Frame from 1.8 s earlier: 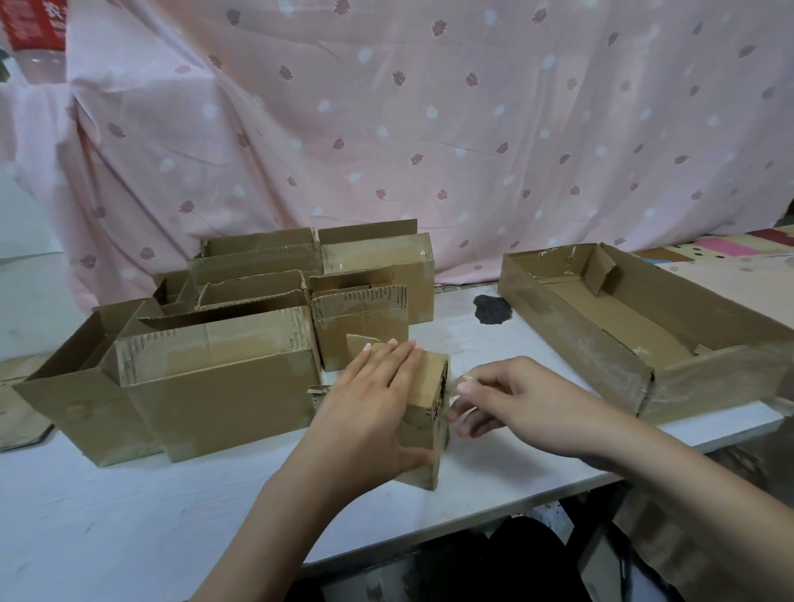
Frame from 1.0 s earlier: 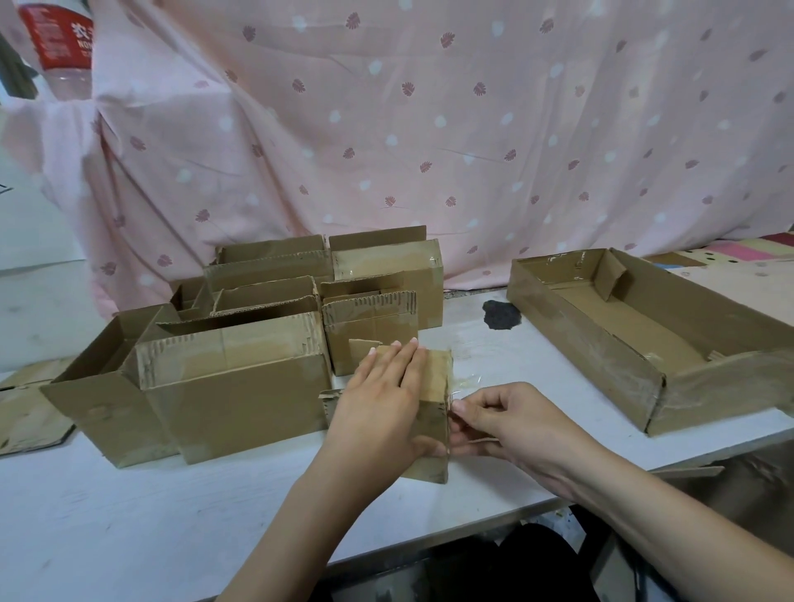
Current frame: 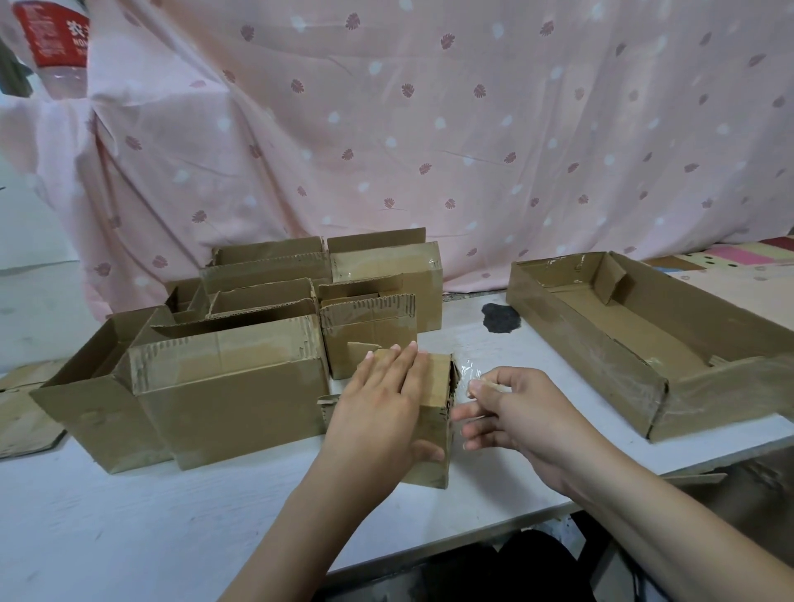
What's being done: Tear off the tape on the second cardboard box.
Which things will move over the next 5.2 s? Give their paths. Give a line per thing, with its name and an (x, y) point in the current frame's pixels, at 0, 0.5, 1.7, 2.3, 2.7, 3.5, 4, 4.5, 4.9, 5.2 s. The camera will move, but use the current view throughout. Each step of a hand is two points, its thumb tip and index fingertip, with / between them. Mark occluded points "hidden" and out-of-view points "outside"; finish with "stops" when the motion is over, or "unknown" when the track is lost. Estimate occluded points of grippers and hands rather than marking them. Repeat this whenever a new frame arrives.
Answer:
strip of clear tape: (471, 379) (473, 386) (471, 382) (469, 372) (467, 374) (468, 376) (465, 370) (466, 364) stops
left hand: (455, 434)/(426, 330) (454, 434)/(427, 330) (455, 422)/(424, 325) (459, 419)/(424, 325) (463, 421)/(420, 328) (460, 420)/(420, 330) (453, 410)/(412, 324) (435, 401)/(412, 325) (421, 388)/(409, 321) (427, 407)/(410, 326)
right hand: (471, 382)/(467, 397) (473, 383)/(473, 399) (471, 375)/(461, 391) (470, 390)/(453, 412) (456, 402)/(456, 410) (462, 403)/(465, 414) (454, 391)/(459, 399) (434, 398)/(448, 413) (437, 394)/(452, 412) (438, 400)/(448, 415)

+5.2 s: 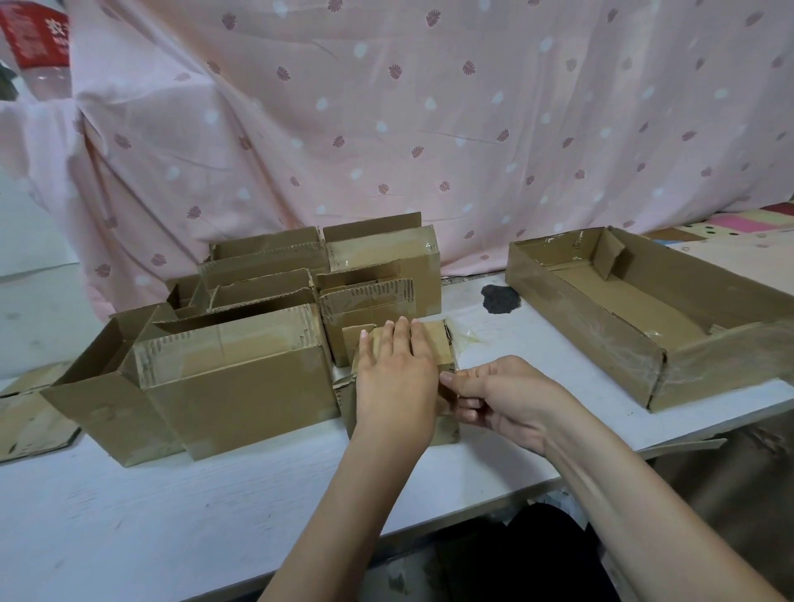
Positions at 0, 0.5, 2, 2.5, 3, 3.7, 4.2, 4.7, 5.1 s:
strip of clear tape: (462, 343) (474, 348) (472, 354) (471, 356) (470, 355) (476, 361) (479, 364) (482, 375) (519, 378)
left hand: (428, 388)/(408, 309) (459, 390)/(424, 303) (452, 346)/(417, 307) (450, 367)/(411, 352) (450, 358)/(412, 349) (448, 360)/(416, 348) (453, 366)/(420, 367) (459, 348)/(423, 324) (440, 340)/(449, 304)
right hand: (438, 380)/(448, 393) (458, 373)/(477, 384) (436, 340)/(445, 341) (462, 319)/(467, 317) (484, 334)/(474, 333) (490, 310)/(478, 338) (467, 341)/(465, 354) (478, 349)/(475, 363) (517, 354)/(497, 334)

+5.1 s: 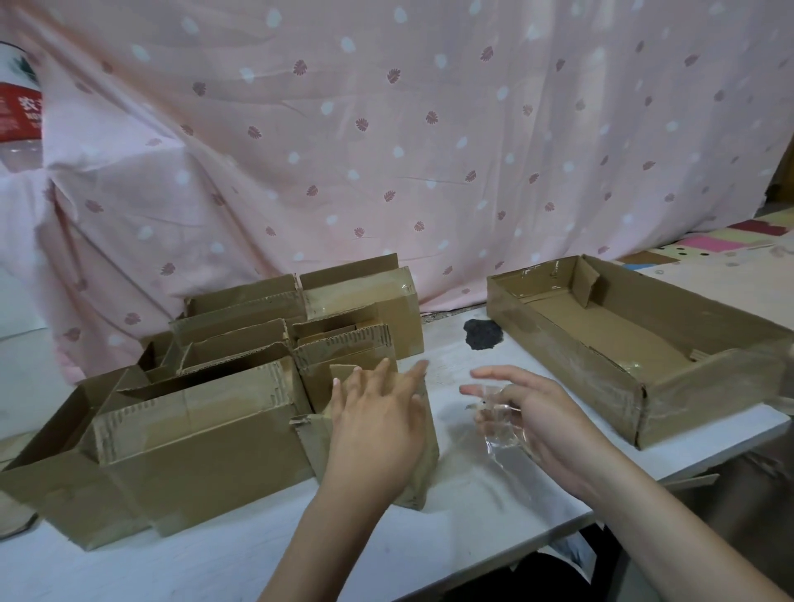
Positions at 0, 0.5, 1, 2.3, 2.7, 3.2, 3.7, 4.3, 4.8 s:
small brown cardboard box: (372, 434) (391, 426) (405, 444) (398, 438) (399, 438) (401, 438) (398, 437) (402, 432) (477, 405)
strip of clear tape: (499, 425) (492, 397) (466, 369) (466, 377) (474, 383) (470, 391) (468, 398) (497, 375) (618, 316)
left hand: (415, 391)/(422, 351) (396, 443)/(417, 366) (406, 452)/(396, 372) (441, 429)/(419, 361) (446, 420)/(421, 361) (443, 429)/(419, 379) (439, 420)/(417, 357) (444, 414)/(420, 351) (521, 390)/(494, 333)
right hand: (495, 399)/(473, 379) (489, 363)/(472, 355) (483, 345)/(443, 345) (473, 360)/(465, 377) (474, 380)/(461, 394) (457, 410)/(443, 379) (459, 415)/(450, 398) (487, 391)/(495, 360) (621, 318)/(610, 306)

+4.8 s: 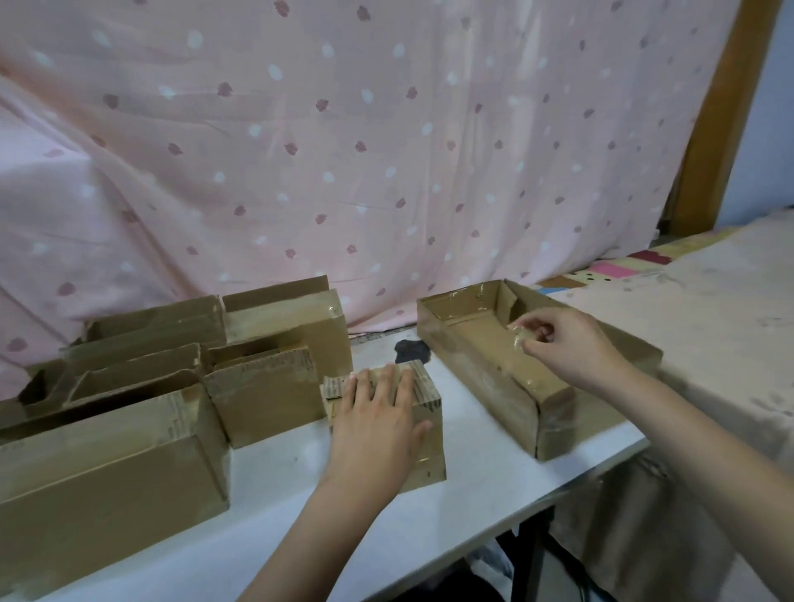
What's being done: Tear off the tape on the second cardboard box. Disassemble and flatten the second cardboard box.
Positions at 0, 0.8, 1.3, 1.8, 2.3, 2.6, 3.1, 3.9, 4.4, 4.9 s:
small brown cardboard box: (390, 428) (406, 415) (397, 422) (374, 447) (325, 461) (320, 449) (329, 448) (343, 466) (322, 399) (331, 426)
left hand: (430, 411)/(408, 356) (437, 416)/(420, 365) (424, 392)/(411, 341) (357, 388)/(375, 371) (270, 409)/(275, 368) (280, 421)/(241, 361) (305, 456)/(282, 441) (221, 406)/(287, 440) (233, 413)/(262, 415) (266, 422)/(289, 439)
right hand: (521, 340)/(513, 329) (527, 388)/(528, 385) (514, 354)/(520, 348) (397, 369)/(423, 388) (361, 404)/(358, 423) (361, 410)/(334, 419) (316, 393)/(312, 410) (399, 370)/(389, 412) (391, 386)/(370, 382) (373, 421)/(358, 413)

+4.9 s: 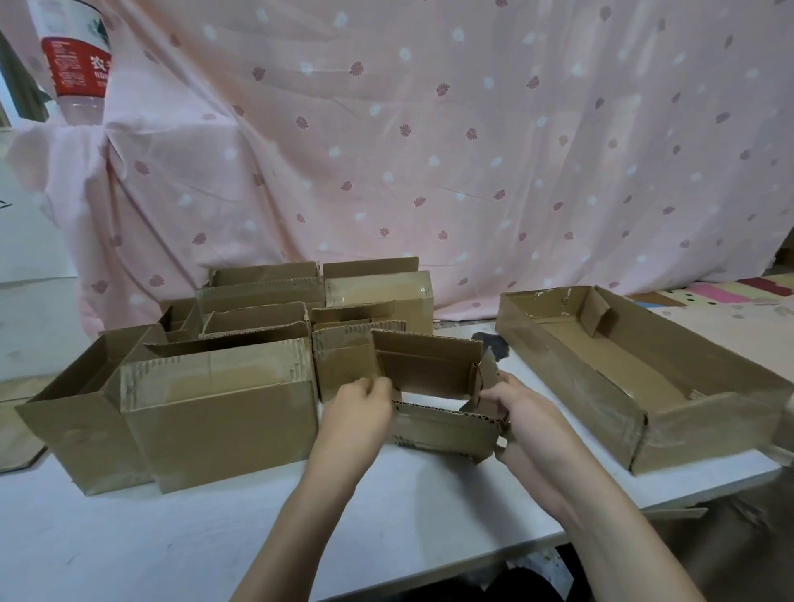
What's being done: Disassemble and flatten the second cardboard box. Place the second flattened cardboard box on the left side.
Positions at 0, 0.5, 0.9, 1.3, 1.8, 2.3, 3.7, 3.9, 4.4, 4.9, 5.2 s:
small brown cardboard box: (437, 395) (457, 412) (443, 431) (445, 426) (466, 456) (465, 459) (471, 451) (463, 441) (325, 334) outside (1, 401)
left hand: (379, 380)/(394, 400) (380, 362)/(415, 381) (400, 370)/(422, 403) (409, 411)/(405, 418) (453, 472)/(461, 429) (452, 453)/(445, 438) (465, 444)/(447, 409) (443, 435)/(399, 394) (235, 382)/(216, 351) outside outside
right hand: (478, 398)/(464, 387) (510, 375)/(496, 410) (498, 391)/(480, 402) (471, 418)/(487, 416) (463, 409)/(476, 395) (466, 425)/(472, 401) (514, 447)/(520, 436) (498, 439)/(506, 413) (349, 347)/(388, 299) outside outside/(1, 360)

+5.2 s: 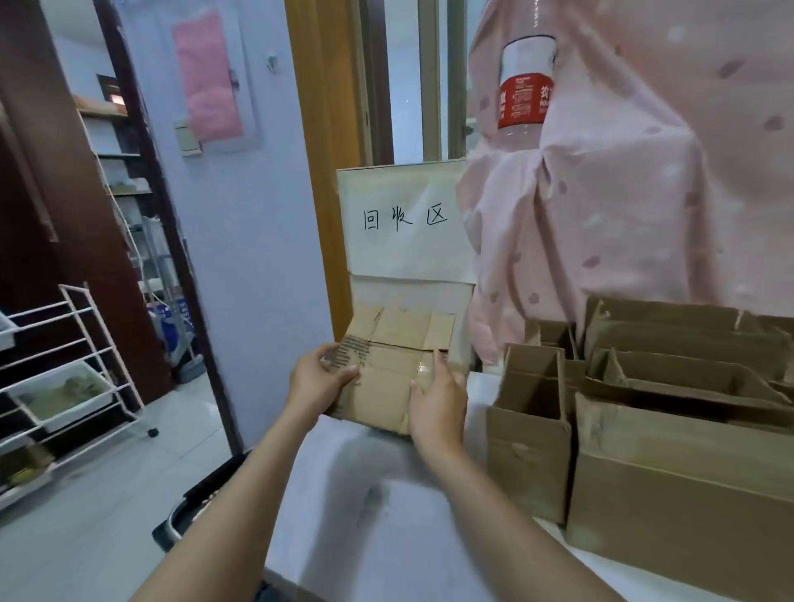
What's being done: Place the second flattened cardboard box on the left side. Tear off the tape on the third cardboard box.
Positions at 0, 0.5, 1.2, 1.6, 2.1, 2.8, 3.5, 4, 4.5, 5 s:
small brown cardboard box: (391, 369) (412, 395) (418, 396) (408, 385) (414, 393) (402, 387) stops
left hand: (360, 365)/(346, 345) (379, 381)/(375, 368) (394, 385)/(400, 369) (374, 371)/(365, 350) (442, 383)/(421, 369) outside outside outside outside outside
right hand: (417, 381)/(438, 349) (432, 397)/(443, 379) (408, 389)/(433, 372) (392, 382)/(411, 352) (508, 401)/(506, 342) outside outside outside outside outside

